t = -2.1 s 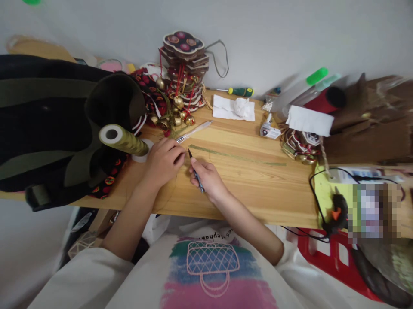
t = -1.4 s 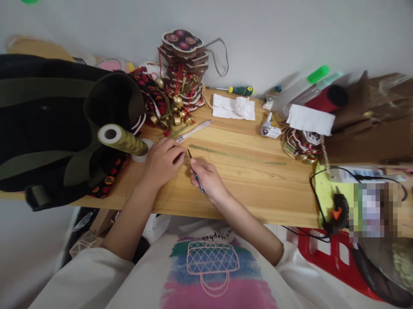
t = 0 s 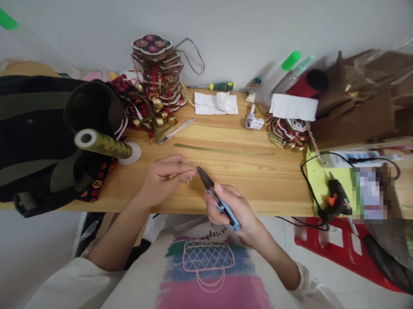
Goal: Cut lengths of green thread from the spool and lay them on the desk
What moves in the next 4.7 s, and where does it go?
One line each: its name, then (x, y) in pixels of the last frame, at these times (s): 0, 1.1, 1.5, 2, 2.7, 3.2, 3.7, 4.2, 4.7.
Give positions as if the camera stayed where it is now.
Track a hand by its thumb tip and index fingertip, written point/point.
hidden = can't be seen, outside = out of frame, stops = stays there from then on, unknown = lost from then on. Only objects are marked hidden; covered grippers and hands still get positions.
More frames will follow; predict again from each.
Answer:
blue-handled thread snips: (217, 197) (219, 167) (217, 164) (272, 160) (287, 161) (289, 161) stops
thin green thread strand: (200, 173) (198, 173) (198, 173) (218, 161) (223, 154) (224, 153) stops
left hand: (197, 172)/(197, 180) (196, 174)/(195, 183) (196, 174)/(196, 181) (179, 165)/(177, 164) (170, 153)/(171, 150) (168, 158)/(172, 151) (170, 161)/(175, 154) (172, 160)/(176, 151) (173, 160)/(177, 151)
right hand: (216, 183)/(211, 206) (198, 171)/(202, 172) (197, 168)/(203, 174) (257, 157)/(260, 161) (274, 156)/(276, 161) (276, 157)/(278, 161) (277, 157)/(280, 161) stops

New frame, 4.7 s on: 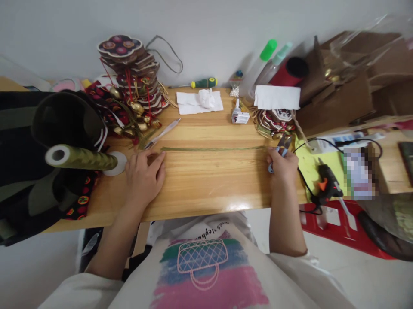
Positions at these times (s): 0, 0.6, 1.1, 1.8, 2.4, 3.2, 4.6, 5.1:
blue-handled thread snips: (281, 152) (279, 151) (279, 149) (285, 152) (285, 153) (284, 154) (284, 154) (289, 156)
left hand: (162, 165)/(165, 155) (162, 164)/(165, 154) (162, 164)/(166, 154) (161, 163)/(163, 152) (148, 159)/(152, 152) (158, 164)/(165, 155) (151, 156)/(150, 157) (151, 154)/(152, 157)

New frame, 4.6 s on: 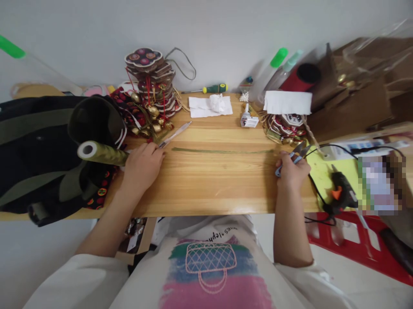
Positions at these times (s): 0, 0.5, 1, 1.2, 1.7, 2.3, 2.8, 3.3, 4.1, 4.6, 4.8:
blue-handled thread snips: (294, 159) (299, 160) (225, 180) (228, 179) (227, 179) (250, 184) (258, 184) (252, 182) (269, 173) (229, 174) (244, 172)
thin green thread strand: (222, 153) (224, 152) (206, 182) (207, 182) (209, 186) (229, 188) (237, 187) (230, 187) (220, 177) (204, 193) (211, 206)
left hand: (163, 155)/(161, 156) (163, 153)/(164, 156) (205, 182)/(198, 185) (208, 185)/(200, 190) (210, 186)/(204, 189) (226, 191)/(219, 191) (234, 191)/(227, 194) (226, 189)/(219, 194) (187, 182)/(181, 185) (187, 215)/(183, 224) (181, 249)/(181, 263)
right hand: (281, 152)/(283, 156) (286, 153)/(288, 157) (208, 180)/(209, 183) (211, 185)/(210, 181) (207, 188)/(211, 185) (232, 190)/(234, 187) (246, 183)/(241, 184) (236, 185)/(239, 186) (254, 170)/(256, 174) (214, 175)/(212, 177) (230, 172)/(229, 176)

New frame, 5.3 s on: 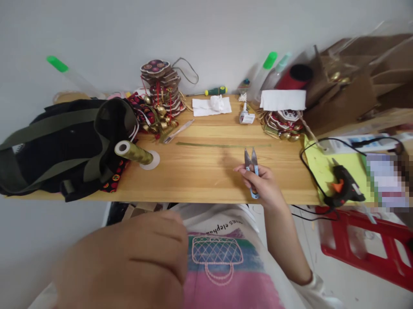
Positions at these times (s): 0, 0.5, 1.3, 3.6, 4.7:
blue-handled thread snips: (252, 170) (225, 179) (232, 177) (233, 160) (333, 164)
thin green thread strand: (217, 191) (209, 180) (197, 166) (191, 160) (239, 157)
left hand: (172, 308)/outside (203, 182)/(200, 186) (174, 151)/(172, 154) (161, 164)/(161, 165) (170, 157)/(172, 159)
right hand: (239, 168)/(237, 173) (215, 178)/(206, 184) (226, 174)/(220, 184) (219, 156)/(228, 166) (311, 160)/(316, 167)

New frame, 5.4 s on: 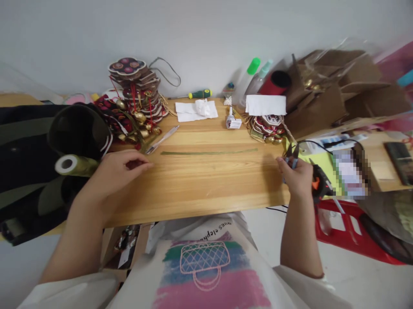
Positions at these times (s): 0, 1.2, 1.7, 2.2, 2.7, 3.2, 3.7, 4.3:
blue-handled thread snips: (290, 161) (271, 154) (272, 154) (272, 154) (272, 153) (272, 154) (273, 154) (228, 162)
thin green thread strand: (216, 161) (201, 156) (201, 157) (202, 157) (202, 157) (202, 156) (202, 156) hidden
right hand: (278, 159)/(282, 166) (258, 154)/(262, 157) (258, 153)/(263, 156) (257, 153)/(262, 156) (258, 154)/(262, 156) (258, 153)/(261, 156) (263, 152)/(264, 155) (222, 162)/(222, 165)

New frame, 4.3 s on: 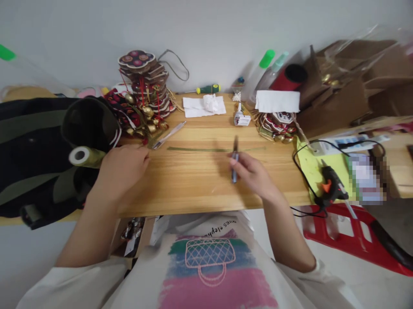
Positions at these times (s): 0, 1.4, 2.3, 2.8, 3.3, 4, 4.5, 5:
blue-handled thread snips: (235, 160) (176, 168) stops
right hand: (230, 160)/(228, 162) (171, 157)/(170, 170) (169, 156)/(169, 168) stops

